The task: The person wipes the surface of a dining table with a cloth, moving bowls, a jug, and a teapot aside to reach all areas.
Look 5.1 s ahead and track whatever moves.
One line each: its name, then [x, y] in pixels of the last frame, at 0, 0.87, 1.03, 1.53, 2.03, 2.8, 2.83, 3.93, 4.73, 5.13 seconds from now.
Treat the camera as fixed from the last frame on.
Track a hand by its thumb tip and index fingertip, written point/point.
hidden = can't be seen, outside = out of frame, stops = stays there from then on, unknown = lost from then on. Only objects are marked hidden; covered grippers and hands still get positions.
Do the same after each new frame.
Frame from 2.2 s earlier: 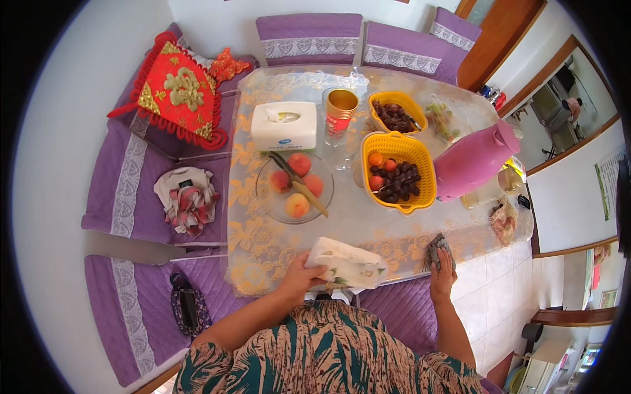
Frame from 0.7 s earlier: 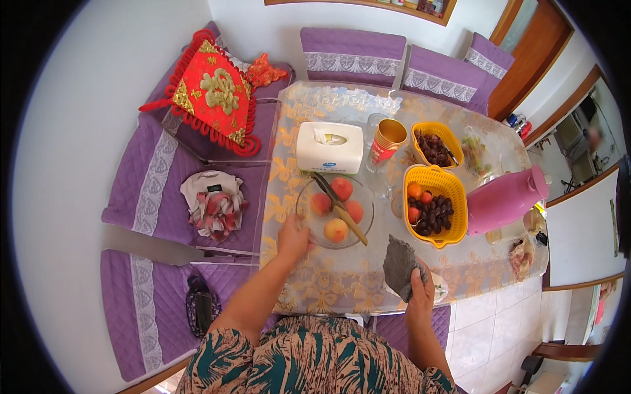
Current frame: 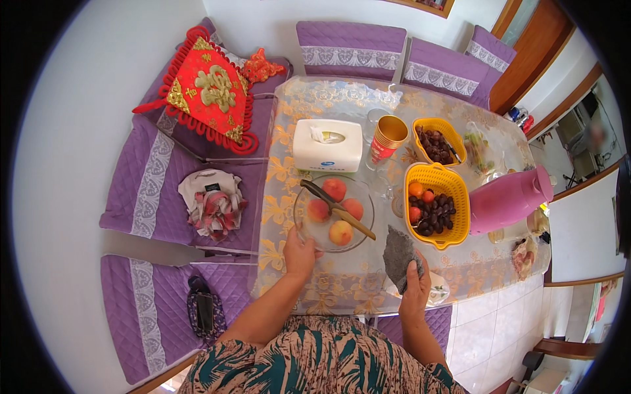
grey wiping cloth: [398, 257] [363, 226] [362, 231] [302, 206] [353, 201] [300, 242] [301, 244] [368, 231] [367, 248] [443, 277]
glass bowl with peaches and knife: [334, 213] [293, 270] [286, 278] [284, 288] [286, 287] [283, 291] [283, 292] [308, 240] [333, 218] [333, 218]
left hand: [312, 239]/[303, 224] [266, 295]/[259, 276] [258, 299]/[252, 281] [258, 310]/[251, 292] [261, 311]/[253, 291] [259, 315]/[251, 297] [258, 317]/[250, 299] [282, 261]/[275, 244] [319, 233]/[319, 216] [385, 201]/[375, 192]
right hand: [414, 262]/[410, 248] [358, 243]/[370, 221] [349, 246]/[360, 221] [303, 230]/[294, 203] [343, 224]/[347, 196] [321, 263]/[293, 253] [321, 266]/[293, 255] [364, 249]/[364, 227] [373, 261]/[367, 245] [453, 286]/[453, 268]

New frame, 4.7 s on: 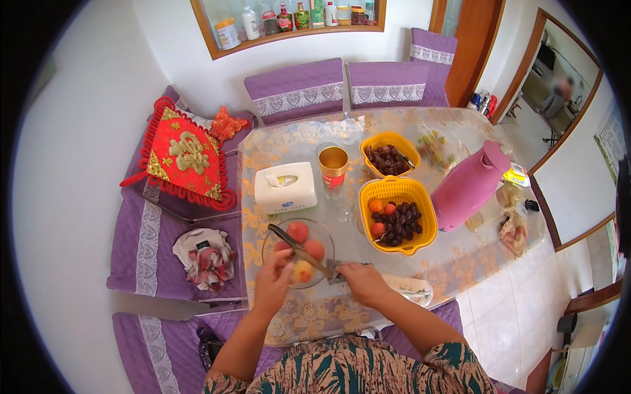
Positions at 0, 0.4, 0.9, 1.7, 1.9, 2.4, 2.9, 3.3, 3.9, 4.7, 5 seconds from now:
grey wiping cloth: [341, 271] [416, 280] [459, 286] [452, 270] [458, 271] [459, 282] [455, 274] [427, 254] [388, 202] [380, 235] [406, 239]
clear drinking glass: [341, 205] [340, 204] [336, 213] [348, 245] stops
yellow basket of grapes and peaches: [397, 215] [397, 215] [397, 215] [397, 215] [397, 215] [392, 215] [407, 231] [369, 251] [278, 282] [311, 262] [359, 252]
left hand: [290, 267]/[287, 252] [349, 224]/[340, 218] [338, 221]/[340, 226] [352, 273]/[347, 270] [373, 253]/[374, 255] [378, 244]/[378, 238] [379, 265]/[382, 258] [332, 295]/[335, 279] [262, 338]/[260, 322] [285, 317]/[287, 301] [320, 303]/[326, 290]
right hand: [350, 281]/[341, 269] [428, 285]/[423, 269] [469, 292]/[468, 279] [465, 276]/[464, 264] [469, 277]/[468, 266] [469, 287]/[469, 278] [459, 279]/[464, 269] [421, 277]/[420, 255] [378, 218]/[380, 197] [384, 256]/[374, 241] [407, 260]/[401, 241]

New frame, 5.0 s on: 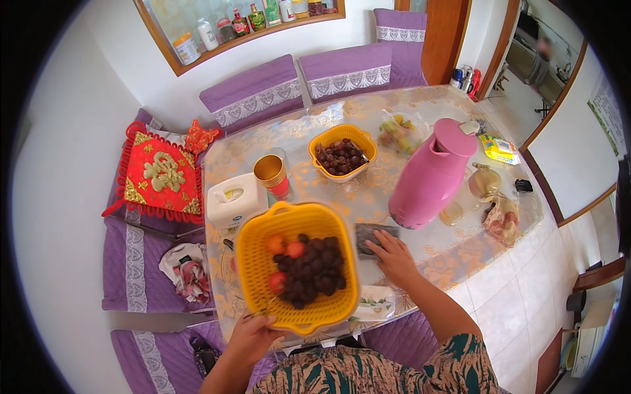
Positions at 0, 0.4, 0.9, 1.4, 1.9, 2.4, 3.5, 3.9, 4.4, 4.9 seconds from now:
grey wiping cloth: [375, 239] [427, 260] [425, 257] [393, 260] [413, 261] [470, 249] [389, 281] [431, 263] [409, 284] [350, 310]
white floral tissue pack: [374, 303] [374, 303] [374, 303] [374, 303] [374, 303] [374, 303] [320, 319] [275, 324] [275, 324] [271, 327]
yellow basket of grapes and peaches: [297, 267] [365, 233] [353, 222] stops
left hand: [269, 316]/[278, 302] [340, 269]/[348, 263] [342, 256]/[345, 249] [338, 255]/[341, 250] [320, 308]/[326, 296] [313, 324]/[319, 309] [298, 319]/[300, 317] [258, 330]/[261, 326] [258, 331]/[257, 321] [258, 338]/[260, 330]
right hand: [378, 261]/[368, 242] [422, 283]/[421, 262] [418, 279]/[419, 256] [391, 279]/[383, 259] [409, 282]/[408, 262] [458, 259]/[467, 242] [381, 301]/[380, 280] [412, 281]/[417, 263] [405, 304]/[399, 286] [353, 329]/[344, 312]

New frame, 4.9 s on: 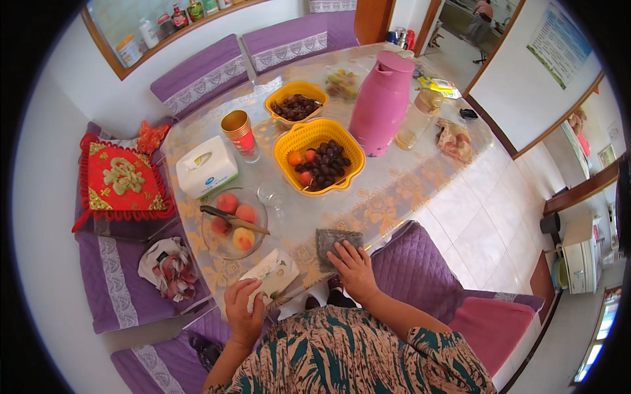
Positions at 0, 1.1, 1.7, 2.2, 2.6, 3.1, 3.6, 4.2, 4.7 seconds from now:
grey wiping cloth: [337, 248] [500, 376] [485, 387] [506, 360] [519, 317] [519, 265] [509, 206] [499, 166] [479, 149]
purple chair with pink towel: [419, 276] [419, 276] [421, 291] [417, 285] [421, 284] [425, 294] [407, 303] stops
left hand: [259, 296]/[258, 284] [399, 386]/[407, 379] [455, 388]/[475, 377] [504, 338]/[516, 315] [501, 332]/[501, 316] [502, 336]/[492, 327] [445, 354]/[440, 354] [467, 169]/[461, 157] [449, 147]/[447, 143]
right hand: [346, 267]/[333, 251] [513, 382]/[509, 364] [488, 388]/[491, 381] [510, 360]/[510, 358] [524, 316]/[522, 313] [524, 261]/[520, 258] [514, 200]/[507, 199] [503, 162]/[497, 161] [484, 145]/[477, 145]

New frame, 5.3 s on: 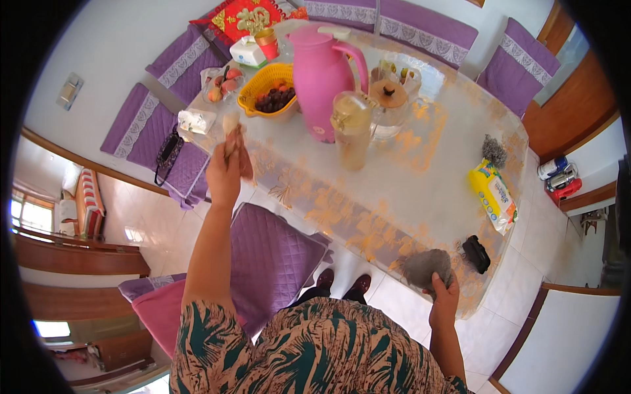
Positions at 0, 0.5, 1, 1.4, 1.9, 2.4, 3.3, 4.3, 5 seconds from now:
grey wiping cloth: [427, 269] [404, 272] [411, 262] [414, 261] [433, 246] [429, 247] [391, 221] [308, 164] [324, 191]
purple chair with pink towel: [256, 271] [244, 279] [248, 280] [256, 299] [246, 263] [246, 263] [246, 263] hidden hidden
brown patterned cloth: [236, 146] [261, 141] stops
left hand: [238, 154]/[233, 148] [252, 335]/[249, 332] [265, 338]/[261, 333] [276, 349]/[270, 341] [275, 281]/[268, 266] [303, 184]/[308, 164] [299, 172]/[305, 154] [262, 174]/[266, 161] [260, 167]/[266, 154]
right hand: [437, 273]/[439, 263] [415, 276]/[419, 267] [419, 267]/[422, 254] [423, 262]/[423, 252] [441, 255]/[445, 243] [417, 266]/[431, 241] [379, 239]/[391, 215] [300, 188]/[303, 163] [323, 217]/[324, 192]

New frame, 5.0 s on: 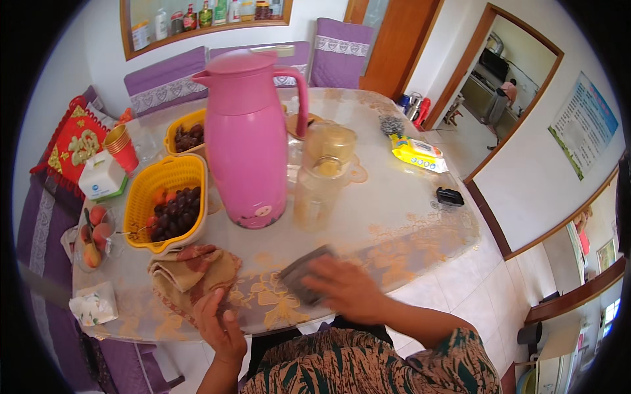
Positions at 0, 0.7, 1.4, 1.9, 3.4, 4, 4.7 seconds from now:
grey wiping cloth: [309, 276] [404, 230] [394, 243] [394, 243] [395, 236] [474, 224] [440, 197]
small black case: [450, 196] [450, 196] [447, 200] [434, 175] [423, 145] stops
left hand: [229, 311]/[219, 291] [245, 309]/[236, 294] [277, 299]/[272, 284] stops
right hand: [331, 299]/[313, 276] [401, 251]/[403, 229] [453, 216]/[459, 192] [439, 191]/[445, 187] [383, 255]/[384, 230] [456, 220]/[469, 212] [437, 204]/[441, 190]

